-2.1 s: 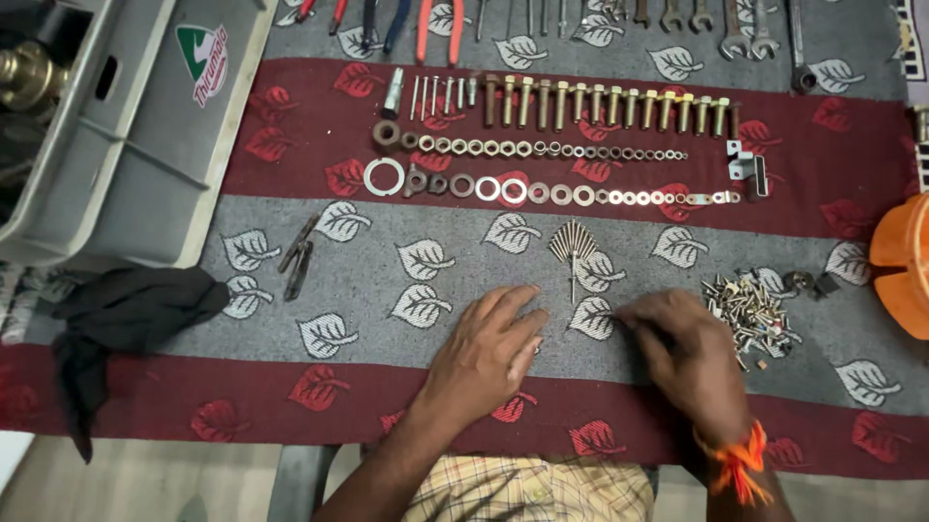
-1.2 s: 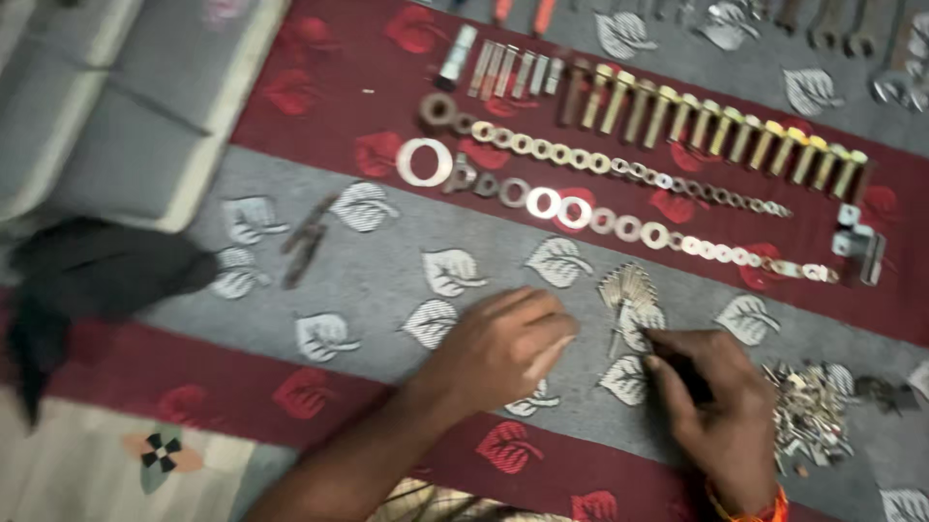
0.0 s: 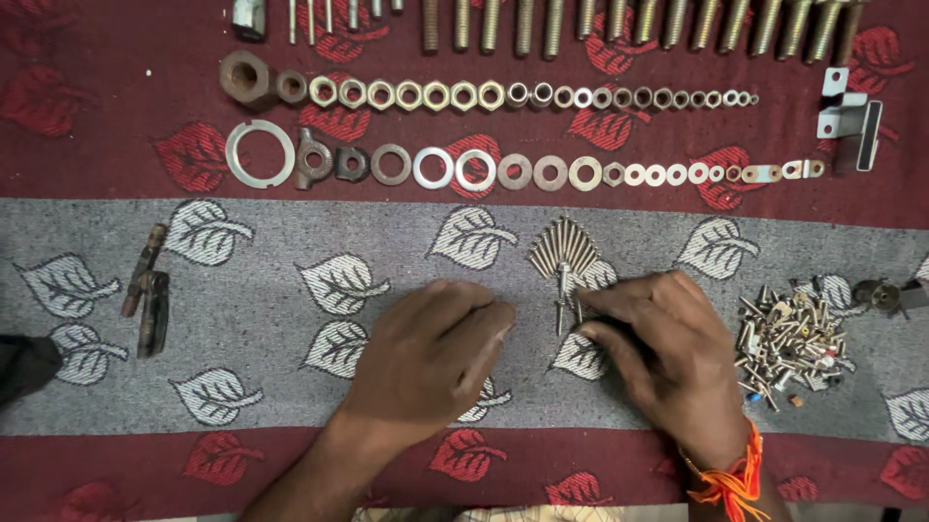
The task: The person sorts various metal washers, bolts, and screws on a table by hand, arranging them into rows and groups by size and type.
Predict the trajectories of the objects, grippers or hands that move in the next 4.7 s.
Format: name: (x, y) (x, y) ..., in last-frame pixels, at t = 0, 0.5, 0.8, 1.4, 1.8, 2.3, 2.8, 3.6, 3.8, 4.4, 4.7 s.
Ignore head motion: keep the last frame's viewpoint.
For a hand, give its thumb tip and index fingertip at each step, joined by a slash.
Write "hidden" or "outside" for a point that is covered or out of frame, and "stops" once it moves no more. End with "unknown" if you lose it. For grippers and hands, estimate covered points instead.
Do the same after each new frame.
left hand: (496, 338)/(503, 312) (501, 341)/(507, 315) (503, 349)/(515, 319) (503, 348)/(514, 317) (507, 344)/(514, 318) (508, 342)/(512, 316) (508, 342)/(515, 316) (507, 344)/(520, 314) (507, 346)/(523, 312) (506, 349)/(529, 312) (506, 352)/(529, 316)
right hand: (583, 331)/(586, 293) (578, 334)/(583, 294) (574, 335)/(581, 292) (573, 334)/(581, 290) (569, 344)/(584, 305) (571, 342)/(585, 307) (572, 334)/(586, 302) (571, 332)/(580, 300) (570, 331)/(579, 298) (576, 322)/(584, 301) (576, 327)/(589, 304)

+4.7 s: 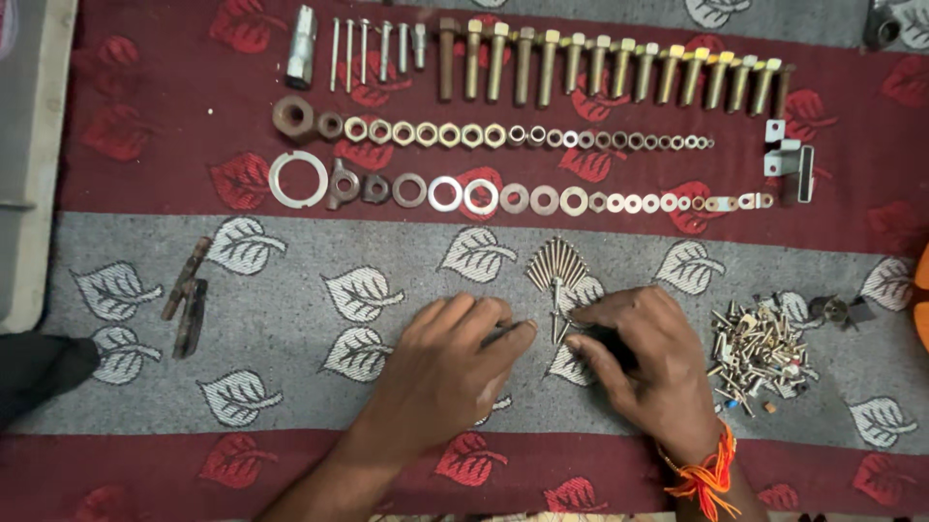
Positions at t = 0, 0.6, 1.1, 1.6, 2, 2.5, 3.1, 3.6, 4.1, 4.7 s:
thin silver screw: (565, 331) (563, 327) (564, 327) (563, 336) (562, 330) (564, 298) (587, 301) hidden hidden hidden
left hand: (508, 364)/(530, 329) (506, 360)/(531, 326) (506, 355)/(529, 328) (512, 365)/(530, 349) (519, 353)/(524, 341) (514, 344)/(529, 328) (513, 339)/(529, 328) (525, 332)/(536, 322) (520, 333)/(532, 325) (532, 375)/(538, 347)
right hand: (573, 341)/(583, 319) (568, 342)/(575, 313) (605, 317)/(601, 307) (580, 357)/(587, 337) (577, 349)/(580, 327) (606, 335)/(581, 304) (620, 327)/(609, 302) (811, 383)/(821, 363) (732, 383)/(746, 372) (559, 371)/(565, 363)

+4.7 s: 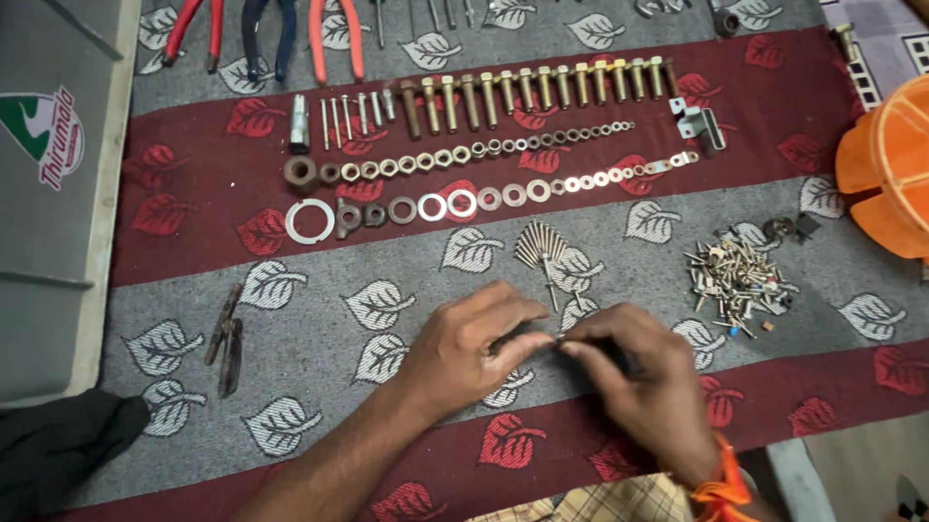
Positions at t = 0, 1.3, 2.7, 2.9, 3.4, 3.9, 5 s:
thin silver screw: (559, 339) (531, 333) (535, 312) (533, 310) (543, 312) stops
left hand: (543, 343)/(541, 316) (544, 354)/(525, 318) (539, 331)/(528, 303) (544, 325)/(529, 299) (548, 325)/(538, 297) (545, 320)/(531, 296) (547, 321)/(538, 301)
right hand: (571, 347)/(573, 335) (586, 323)/(575, 275) (578, 326)/(577, 292) (576, 321)/(575, 291) (574, 321)/(571, 289) stops

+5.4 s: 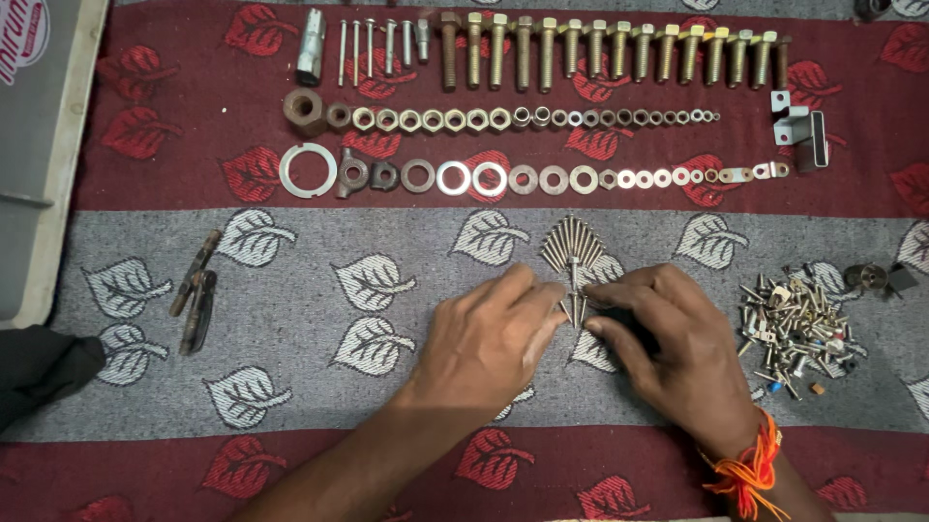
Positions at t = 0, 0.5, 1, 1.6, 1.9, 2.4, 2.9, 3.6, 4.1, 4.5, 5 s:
left hand: (562, 321)/(561, 294) (556, 330)/(556, 314) (538, 339)/(561, 310) (538, 339)/(561, 307) (539, 341)/(562, 307) (538, 342)/(564, 308) (538, 344)/(565, 310) (538, 344)/(564, 312) (540, 340)/(566, 308) (540, 341)/(566, 310) (547, 332)/(560, 312)
right hand: (589, 326)/(593, 289) (604, 328)/(601, 306) (609, 332)/(597, 299) (609, 330)/(594, 298) (609, 331)/(595, 297) (610, 330)/(594, 295) (608, 331)/(593, 297) (608, 334)/(596, 302) (608, 341)/(597, 312) (609, 340)/(597, 308) (610, 334)/(607, 311)

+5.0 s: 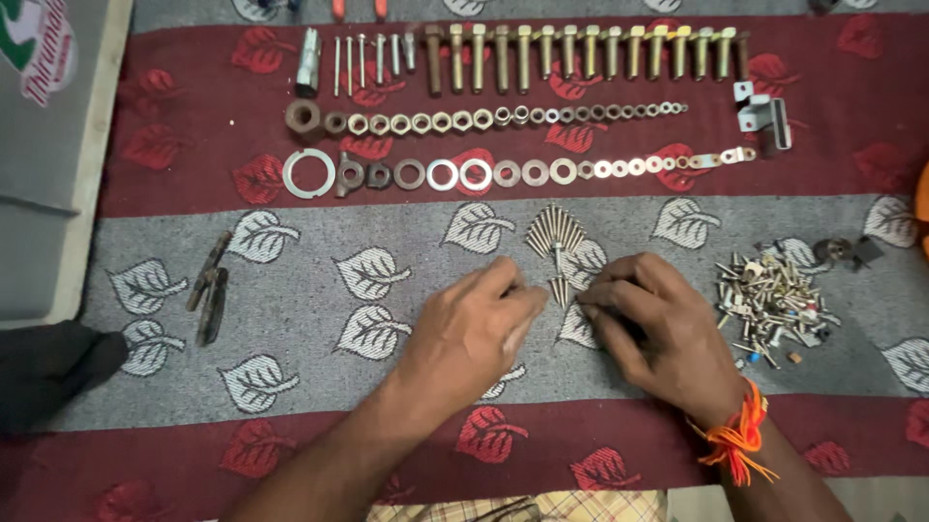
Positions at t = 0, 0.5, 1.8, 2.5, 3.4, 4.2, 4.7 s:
left hand: (531, 318)/(542, 299) (527, 311)/(518, 302) stops
right hand: (590, 317)/(585, 296) (825, 264)/(839, 267) (783, 375)/(779, 350) (607, 307)/(588, 292) (579, 310)/(594, 273) (574, 314)/(578, 272) (572, 314)/(577, 274)

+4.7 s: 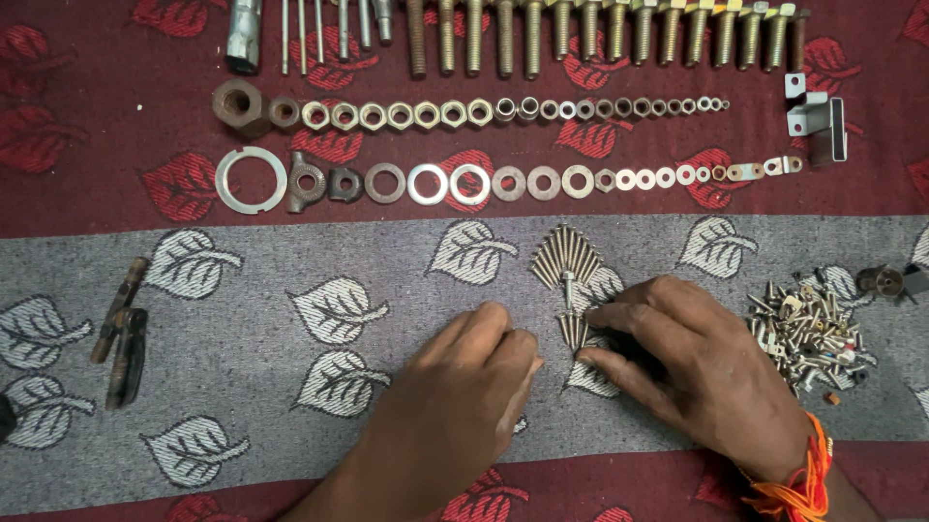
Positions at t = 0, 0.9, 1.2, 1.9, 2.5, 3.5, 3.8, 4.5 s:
left hand: (532, 379)/(525, 355) (524, 399)/(530, 379) (544, 423)/(566, 372) (542, 409)/(563, 359) (544, 405)/(565, 358) (543, 401)/(564, 355) (539, 400)/(564, 352) (530, 410)/(570, 357)
right hand: (588, 365)/(596, 318) (598, 358)/(603, 316) (622, 347)/(598, 316) (621, 351)/(594, 318) (618, 354)/(592, 319) (618, 354)/(588, 316) (619, 355)/(588, 315) (685, 305)/(678, 280)

